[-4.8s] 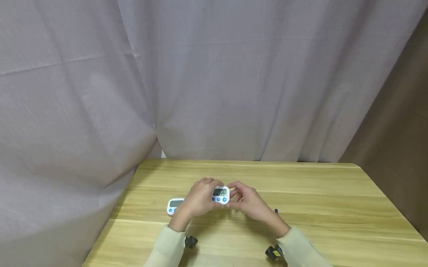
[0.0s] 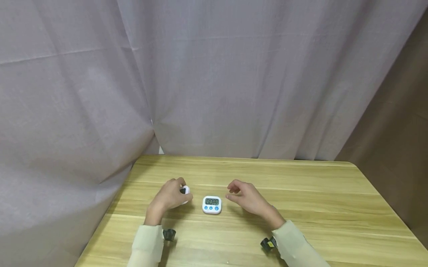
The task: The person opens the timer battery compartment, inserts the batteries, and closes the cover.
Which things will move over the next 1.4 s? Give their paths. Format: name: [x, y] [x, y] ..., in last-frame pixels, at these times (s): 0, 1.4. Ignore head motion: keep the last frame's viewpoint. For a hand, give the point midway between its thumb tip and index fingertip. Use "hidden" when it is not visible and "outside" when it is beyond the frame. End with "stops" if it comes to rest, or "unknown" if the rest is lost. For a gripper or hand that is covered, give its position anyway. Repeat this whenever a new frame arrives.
white digital timer with blue buttons: [184, 194] [220, 183]
left hand: [196, 191] [230, 180]
right hand: [234, 191] [232, 182]

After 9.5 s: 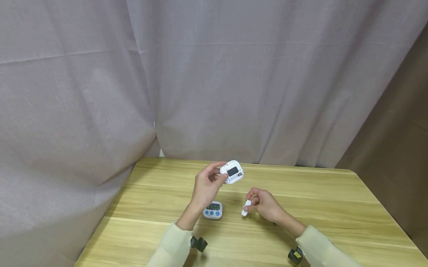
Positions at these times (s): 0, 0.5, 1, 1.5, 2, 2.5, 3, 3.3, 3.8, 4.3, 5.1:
right hand: [252, 204] [251, 207] [250, 209] [251, 210] [251, 208] [256, 207] [265, 205] [269, 207] [276, 209] [279, 212] [278, 216]

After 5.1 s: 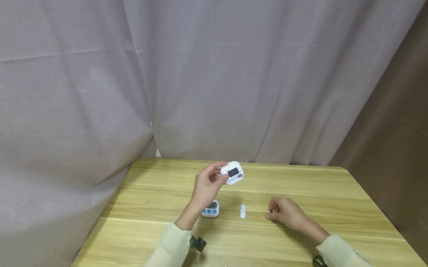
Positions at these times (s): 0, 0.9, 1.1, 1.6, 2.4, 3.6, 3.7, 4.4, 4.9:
dark AAA battery: [271, 214] [272, 213] [272, 214] [270, 213] [264, 205] [260, 199] [259, 197] [257, 189] [254, 186]
right hand: [274, 213] [275, 214] [275, 215] [275, 215] [268, 206] [266, 197] [266, 196] [263, 189] [260, 185]

